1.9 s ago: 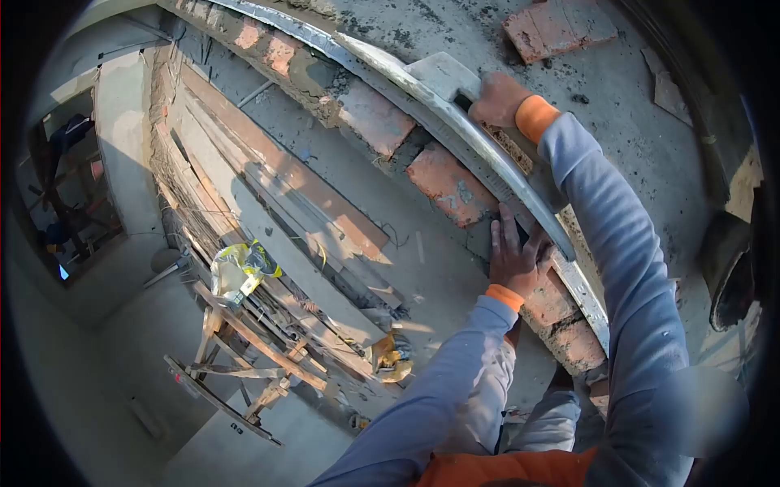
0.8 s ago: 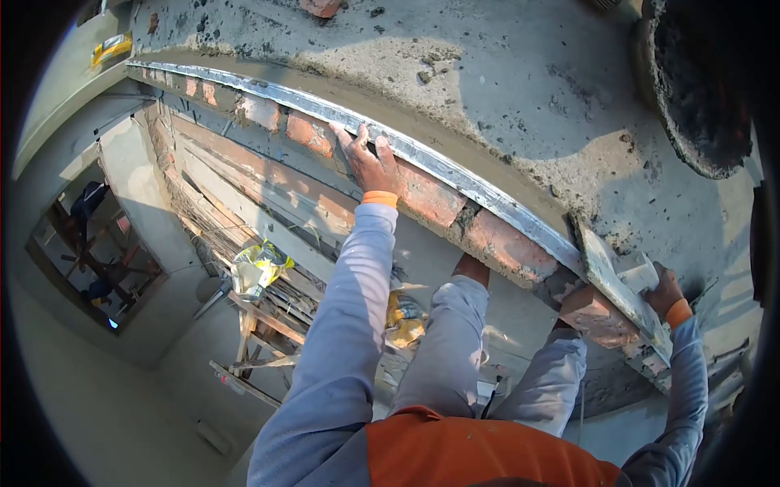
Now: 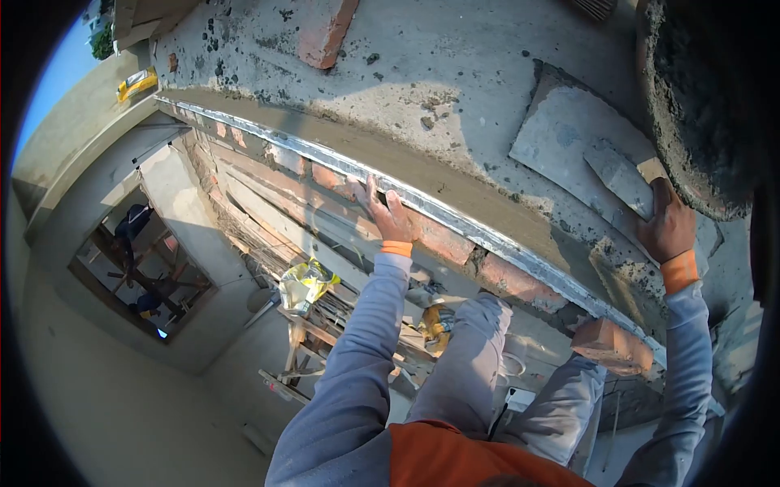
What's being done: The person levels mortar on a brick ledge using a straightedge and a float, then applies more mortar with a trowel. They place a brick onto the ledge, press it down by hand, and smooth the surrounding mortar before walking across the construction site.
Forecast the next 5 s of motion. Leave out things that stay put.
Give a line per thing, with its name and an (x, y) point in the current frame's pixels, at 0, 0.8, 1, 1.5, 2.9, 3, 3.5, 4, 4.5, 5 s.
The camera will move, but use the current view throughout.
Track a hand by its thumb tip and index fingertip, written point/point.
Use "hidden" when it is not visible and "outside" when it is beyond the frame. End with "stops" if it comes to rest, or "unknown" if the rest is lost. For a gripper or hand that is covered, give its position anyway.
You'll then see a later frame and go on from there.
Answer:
rectangular plastering float with handle: (597, 164) (611, 174) (612, 175) (611, 174) (638, 182) stops
pointed trowel with wooden handle: hidden hidden hidden hidden (732, 325) (722, 322) (720, 321) (728, 379) hidden (722, 185)
left hand: (390, 192)/(369, 177) (360, 143)/(344, 132) (341, 146)/(326, 146) (388, 173)/(372, 160) (421, 261)/(391, 247) (452, 287)/(416, 266) (667, 371)/(658, 336) (670, 371)/(679, 330) (337, 173)/(323, 177) (313, 159)/(307, 160)
right hand: (646, 212)/(654, 181) (649, 213)/(656, 182) (648, 215)/(656, 184) (639, 212)/(655, 181) (727, 319)/(740, 318) (718, 345)/(730, 344) (718, 362)/(726, 360) (696, 416)/(704, 413) unknown

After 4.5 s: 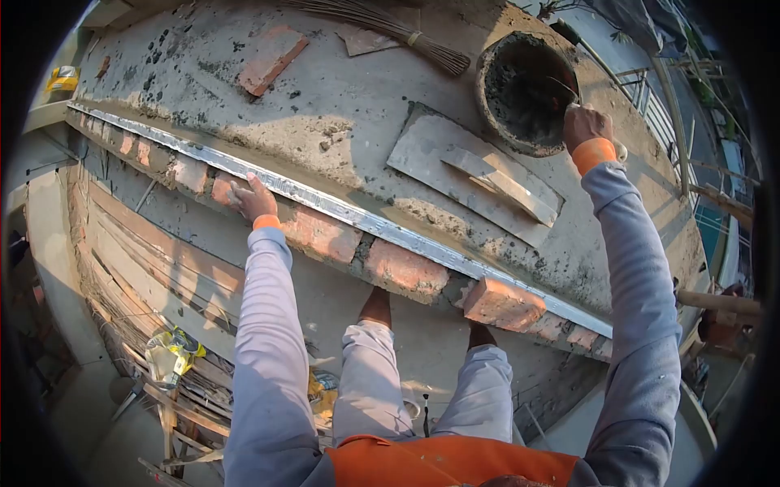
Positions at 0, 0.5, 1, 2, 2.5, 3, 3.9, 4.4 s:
pointed trowel with wooden handle: (565, 97) (531, 119) (525, 127) (263, 158) (269, 147) (283, 155) (273, 158) (263, 158)
left hand: (251, 173)/(230, 183) (229, 162)/(219, 168) (246, 177)/(232, 172) (261, 185)/(251, 179) (260, 188)/(246, 181) (243, 176)/(239, 173) (235, 170)/(225, 171) (247, 174)/(235, 178)
right hand: (576, 121)/(579, 122) (559, 154)/(564, 146) (561, 176)/(559, 172) (291, 185)/(292, 157) (303, 143)/(298, 132) (301, 148)/(294, 149) (293, 153)/(293, 151) (285, 152)/(286, 149)

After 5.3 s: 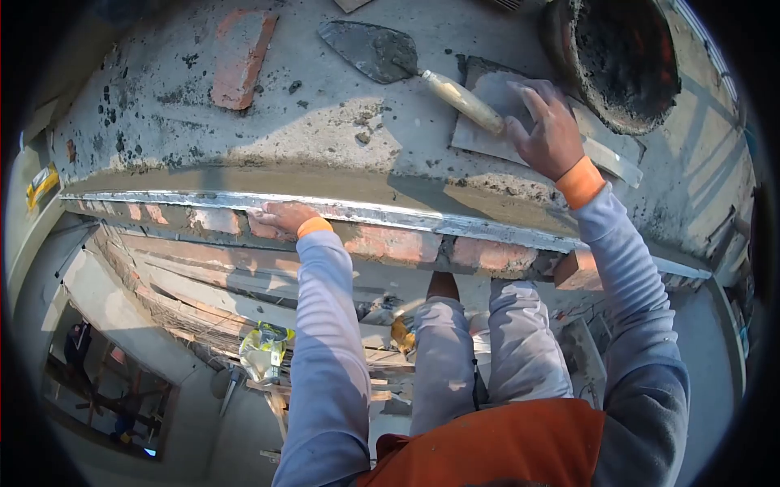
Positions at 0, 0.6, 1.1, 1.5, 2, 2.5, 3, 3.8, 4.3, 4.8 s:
rectangular plastering float with handle: (548, 125) (533, 206) (314, 185) (375, 196) (243, 183) (446, 214) (589, 210) (596, 186) (601, 165) (601, 165)
pointed trowel with wooden handle: (396, 61) (396, 61) (396, 61) (396, 61) (396, 61) (396, 61) (396, 61) (396, 61) (396, 61) (529, 138)
left hand: (303, 207)/(284, 204) (302, 198)/(286, 197) (255, 212)/(259, 187) (262, 216)/(265, 199) (261, 210)/(260, 197) (290, 203)/(280, 190) (302, 203)/(284, 202) (300, 204)/(285, 203) (304, 204)/(286, 201) (286, 186)/(270, 185)
right hand: (508, 123)/(515, 87) (579, 213)/(570, 180) (329, 179)/(318, 149) (393, 187)/(383, 162) (253, 178)/(256, 164) (472, 206)/(460, 181) (628, 217)/(630, 185) (633, 199)/(633, 183) (505, 148)/(520, 125) (597, 225)/(596, 187)

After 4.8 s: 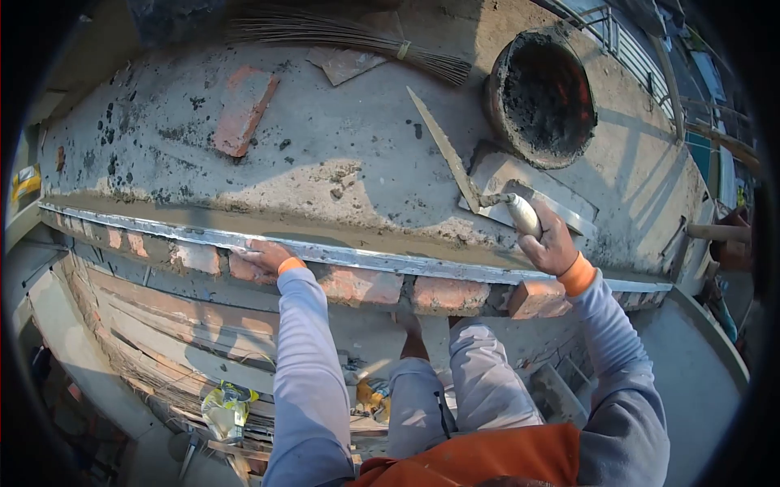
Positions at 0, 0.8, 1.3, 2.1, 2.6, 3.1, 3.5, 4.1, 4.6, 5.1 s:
pointed trowel with wooden handle: (466, 177) (554, 134) (553, 132) (509, 202) (402, 238) (402, 241) (401, 245) (383, 238) (381, 240) (367, 233)
left hand: (265, 234)/(251, 232) (281, 247)/(270, 243) (273, 242)/(258, 235) (282, 248)/(268, 243) (282, 247)/(266, 242) unknown
right hand: (529, 237)/(523, 208) (609, 155)/(610, 152) (611, 162)/(608, 151) (550, 226)/(546, 209) (457, 222)/(450, 206) (462, 226)/(452, 214) (457, 229)/(448, 216) (436, 229)/(430, 219) (434, 227)/(424, 217) (424, 221)/(412, 210)

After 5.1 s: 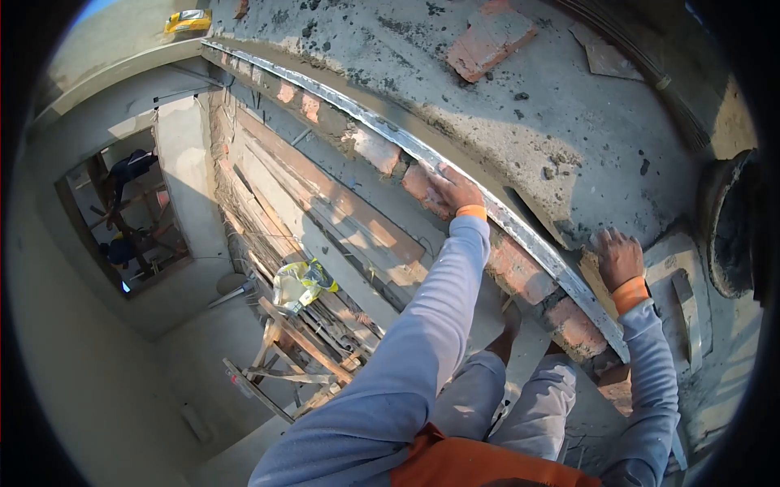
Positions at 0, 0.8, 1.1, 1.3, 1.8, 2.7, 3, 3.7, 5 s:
pointed trowel with wooden handle: (551, 226) (617, 376) (692, 383) hidden (744, 283) (734, 294) stops
left hand: (446, 167)/(426, 159) (446, 170)/(427, 160) (489, 204)/(467, 189) (514, 223)/(483, 201) (522, 229)/(485, 207) (460, 347)/(448, 315) (420, 350)/(412, 326) (468, 439)/(462, 420) outside
right hand: (608, 255)/(605, 237) (607, 418)/(613, 413) (651, 418)/(657, 409) (707, 398)/(714, 376) (725, 349)/(725, 329) (573, 471)/(582, 468) outside outside/(579, 486) unknown

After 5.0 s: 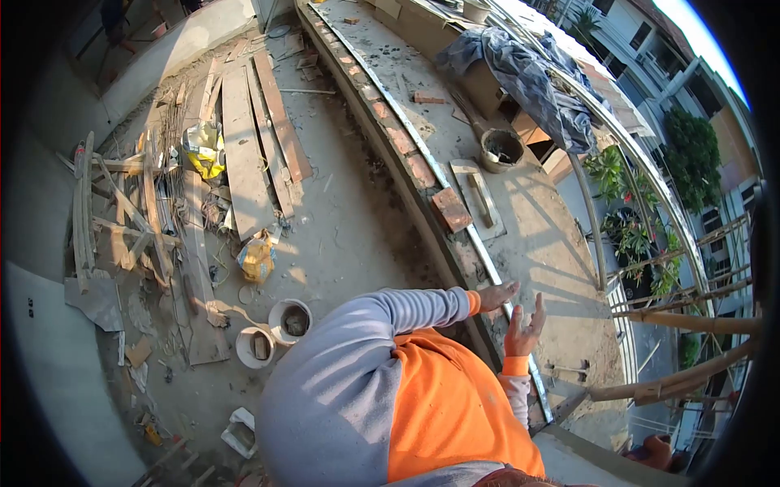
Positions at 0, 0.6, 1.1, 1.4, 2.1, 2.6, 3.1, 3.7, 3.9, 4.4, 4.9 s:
pointed trowel with wooden handle: (497, 153) (497, 153) (497, 153) (497, 153) (497, 153) (497, 153) (497, 153) (497, 153) (497, 153) (497, 153) (521, 182)
black mortar bucket: (501, 149) (501, 149) (501, 149) (501, 149) (501, 149) (501, 149) (501, 149) (501, 149) (501, 149) (501, 149) (521, 174)
left hand: (516, 290)/(521, 282) (600, 337)/(605, 319) (472, 328)/(472, 303) (343, 351)/(326, 340) (419, 287)/(409, 273) (402, 237)/(393, 231) (417, 233)/(409, 232) (495, 204)/(479, 207) (525, 179)/(512, 184) (514, 159)/(505, 165) (533, 186)/(531, 190)
right hand: (518, 311)/(539, 301) (562, 353)/(555, 340) (576, 373)/(564, 360) (541, 403)/(543, 397) (490, 373)/(495, 368) (512, 340)/(514, 336) (569, 229)/(568, 232) (578, 200)/(576, 201) (596, 220)/(594, 221) (620, 239)/(612, 248) (626, 244)/(617, 248)

